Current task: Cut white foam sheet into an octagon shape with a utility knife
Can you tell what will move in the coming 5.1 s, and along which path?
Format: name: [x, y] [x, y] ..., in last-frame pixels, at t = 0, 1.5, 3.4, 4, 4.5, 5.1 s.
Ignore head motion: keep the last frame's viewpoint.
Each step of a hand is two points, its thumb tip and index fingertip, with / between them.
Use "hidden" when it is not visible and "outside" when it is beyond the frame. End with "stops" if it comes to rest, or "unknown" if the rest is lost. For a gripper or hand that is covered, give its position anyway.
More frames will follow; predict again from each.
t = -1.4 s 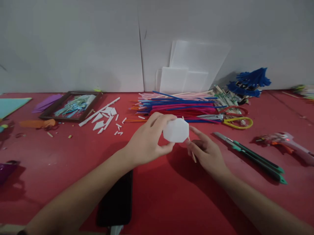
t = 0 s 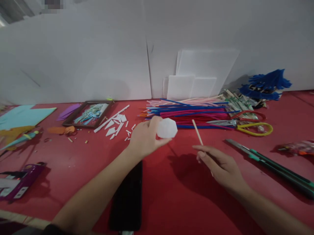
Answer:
white foam octagon: [167, 129] [124, 115] stops
long wooden stick: [202, 144] [199, 146] [179, 129] [173, 120] [175, 128] [169, 118]
scissors with red and yellow handles: [237, 125] [237, 125] [237, 125] [237, 125] [238, 120] [228, 144]
green and black utility knife: [272, 166] [272, 166] hidden [274, 158] stops
red pipe cleaner: hidden hidden hidden hidden [241, 113] [247, 82]
left hand: [168, 138]/[160, 122] [132, 139]/[133, 119] [176, 130]/[183, 135] [171, 121]/[177, 132] [174, 126]/[180, 141] [170, 116]/[175, 129]
right hand: [199, 151]/[192, 151] [197, 148]/[193, 143] unknown

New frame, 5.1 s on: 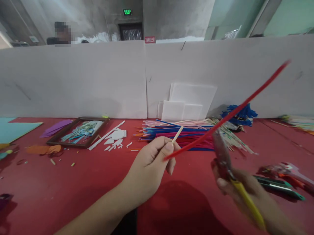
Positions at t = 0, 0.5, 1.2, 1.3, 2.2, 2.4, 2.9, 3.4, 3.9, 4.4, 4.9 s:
long wooden stick: [172, 143] [163, 148] [156, 115] [158, 117] [180, 146] [176, 146] [186, 153] stops
scissors with red and yellow handles: [229, 173] [217, 167] [224, 176] [232, 171] [217, 184] [218, 181] [219, 186] [222, 186] [219, 185] [219, 186] [221, 188]
red pipe cleaner: [231, 115] [202, 114] [171, 113] [172, 114] [175, 121] stops
left hand: [173, 141]/[177, 154] [175, 146]/[170, 152] [164, 119]/[161, 117] [164, 116]/[160, 112] [180, 148]/[186, 156] [177, 147]/[180, 155] [188, 152]/[189, 162] [189, 152]/[195, 159] [185, 156]/[189, 169] [186, 156]/[191, 171] [186, 155]/[185, 172]
right hand: [205, 176]/[213, 185] [206, 168]/[217, 189] [204, 177]/[209, 182] [204, 172]/[214, 178] [195, 183]/[212, 188] [199, 179]/[212, 186] [198, 181]/[215, 188] [202, 183]/[215, 192] [200, 185]/[217, 194] [200, 185]/[216, 195] [202, 185]/[218, 197]

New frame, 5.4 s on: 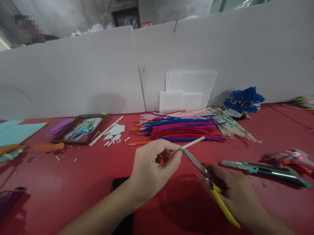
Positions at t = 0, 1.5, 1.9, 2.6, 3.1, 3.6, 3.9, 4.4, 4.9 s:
long wooden stick: [179, 150] [178, 150] [178, 151] [178, 149] [179, 149] [171, 169] [162, 185] [162, 182] [161, 187]
scissors with red and yellow handles: [210, 182] [210, 181] [210, 181] [211, 181] [211, 181] [218, 181] [207, 189] [206, 189] [208, 192]
tiny wooden peg: hidden hidden hidden hidden hidden [157, 157] [158, 157] [170, 148] [170, 160]
left hand: [177, 152]/[181, 153] [181, 152]/[180, 156] [181, 152]/[179, 156] [182, 151]/[182, 153] [183, 151]/[180, 155] [158, 151]/[156, 150] [161, 157]/[159, 150] [170, 150]/[176, 148] [175, 160]/[181, 158]
right hand: [200, 177]/[210, 184] [197, 176]/[212, 186] [198, 176]/[212, 186] [196, 176]/[213, 186] [196, 176]/[215, 188] [201, 179]/[220, 188] [193, 191]/[213, 196] [192, 190]/[212, 196] [193, 193]/[214, 199]

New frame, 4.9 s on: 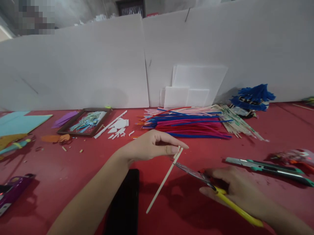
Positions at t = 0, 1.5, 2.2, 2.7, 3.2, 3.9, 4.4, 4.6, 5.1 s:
long wooden stick: [165, 180] [176, 144] [193, 147] [203, 156] [201, 158] [204, 162] [206, 165] [207, 165] [208, 165]
scissors with red and yellow handles: [212, 185] [214, 166] [218, 171] [216, 177] [216, 178] [219, 182] [219, 184] [219, 184] [221, 186]
tiny wooden peg: [177, 153] hidden [151, 144] stops
left hand: [181, 153]/[188, 152] [172, 133]/[175, 137] [189, 149]/[195, 153] [194, 158]/[202, 163] [195, 161]/[203, 166] [195, 164]/[206, 170] [193, 166]/[209, 170] [193, 167]/[207, 172] [202, 168]/[209, 174]
right hand: [197, 186]/[217, 192] [202, 164]/[217, 176] [202, 167]/[217, 174] [200, 172]/[212, 174] [200, 173]/[214, 177] [203, 175]/[212, 173] [203, 178]/[211, 175] [204, 178]/[211, 175] [204, 178]/[220, 183]

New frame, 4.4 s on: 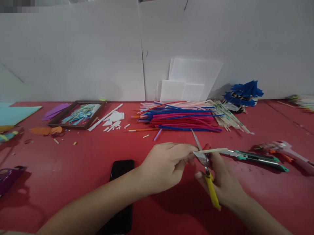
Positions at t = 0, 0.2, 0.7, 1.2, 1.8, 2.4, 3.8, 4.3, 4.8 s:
long wooden stick: [196, 153] [197, 152] [199, 153] [200, 155] [199, 154] [193, 156] [186, 145] [174, 132] [170, 140]
scissors with red and yellow handles: [207, 170] [207, 171] [209, 172] [207, 172] [207, 173] [206, 173] [205, 166] [215, 146] [222, 133]
left hand: [185, 154]/[199, 157] [185, 155]/[197, 159] [193, 155]/[198, 161] [184, 157]/[200, 159] [186, 157]/[196, 157] [189, 158]/[196, 173] [192, 144]/[189, 153] [177, 131]/[179, 141] [172, 140]/[170, 149]
right hand: [193, 165]/[201, 163] [194, 166]/[201, 163] [194, 166]/[208, 170] [193, 169]/[205, 164] [192, 171]/[208, 171] [194, 170]/[203, 167] [196, 164]/[200, 160] unknown

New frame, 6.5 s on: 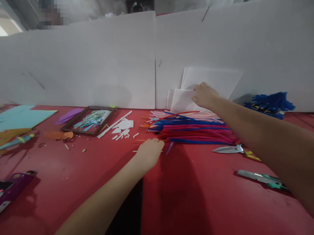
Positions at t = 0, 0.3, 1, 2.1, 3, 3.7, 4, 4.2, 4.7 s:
small white foam sheet: [184, 101] [185, 102] [210, 158] [207, 188] [205, 219] [202, 220] stops
short wooden stick piece: hidden hidden hidden [252, 196] [209, 172] [196, 194] [192, 191] stops
left hand: [164, 157]/[161, 148] [164, 157]/[161, 148] [165, 146]/[162, 139] [193, 188]/[189, 183] outside/[206, 218] outside/[200, 215] [197, 228]/[201, 209] [201, 232]/[198, 205] [203, 232]/[198, 207]
right hand: [188, 97]/[188, 92] [192, 98]/[194, 96] [228, 131]/[233, 140] [242, 192]/[235, 179] [212, 176]/[203, 169] [201, 191]/[196, 194] [197, 187]/[193, 192] [197, 187]/[192, 192] [197, 187]/[190, 191]

